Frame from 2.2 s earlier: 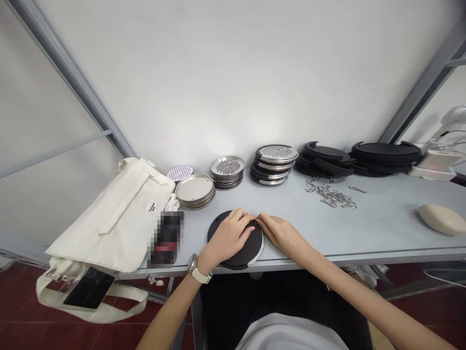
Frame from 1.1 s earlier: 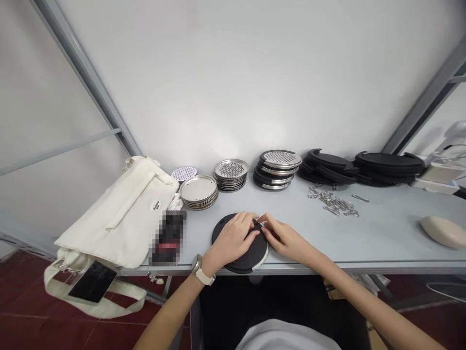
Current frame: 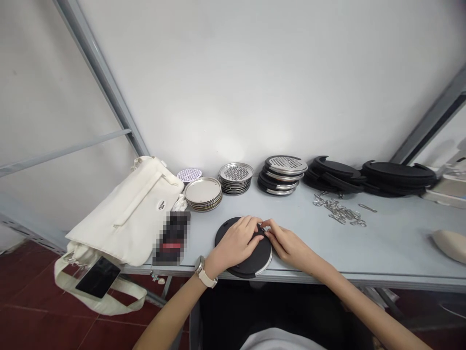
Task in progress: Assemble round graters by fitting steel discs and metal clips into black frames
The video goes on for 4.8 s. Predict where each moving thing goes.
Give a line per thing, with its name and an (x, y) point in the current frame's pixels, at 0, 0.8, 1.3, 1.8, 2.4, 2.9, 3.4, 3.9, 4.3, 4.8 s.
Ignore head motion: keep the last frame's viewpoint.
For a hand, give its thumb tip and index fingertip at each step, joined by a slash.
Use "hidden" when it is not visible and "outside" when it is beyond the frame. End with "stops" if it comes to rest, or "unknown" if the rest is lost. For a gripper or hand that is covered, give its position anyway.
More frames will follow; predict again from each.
right hand: (267, 233)/(260, 231) (268, 234)/(260, 231) (268, 234)/(261, 231) (268, 234)/(259, 231) (269, 231)/(269, 233) (271, 231)/(267, 230) (269, 232)/(261, 231) (268, 236)/(257, 229) (269, 236)/(258, 233) (269, 289)/(257, 230)

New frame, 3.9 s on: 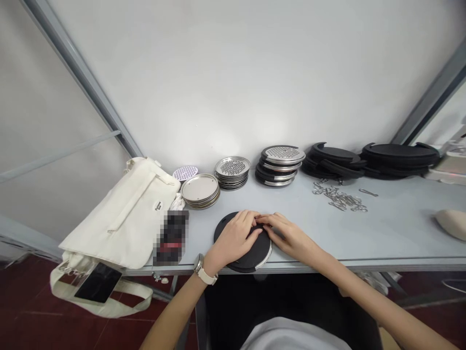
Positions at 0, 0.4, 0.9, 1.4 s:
left hand: (261, 230)/(263, 224) (261, 230)/(263, 224) (260, 230)/(263, 221) (246, 214)/(248, 201)
right hand: (266, 230)/(255, 223) (267, 230)/(256, 227) (270, 283)/(255, 224) (256, 272)/(253, 227)

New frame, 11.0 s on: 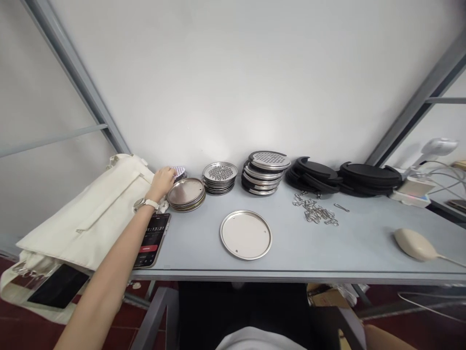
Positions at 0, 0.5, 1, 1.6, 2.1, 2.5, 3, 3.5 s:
lilac patterned disc: (176, 171) (184, 160) (259, 239) (250, 224) (250, 228) (249, 230) (247, 234) (246, 234)
left hand: (175, 176)/(176, 175) (180, 165)/(182, 163) (246, 251)/(249, 248) (232, 237)/(237, 237) (237, 244)/(240, 247) (238, 246)/(242, 247) (237, 253)/(239, 254) (237, 252)/(238, 251)

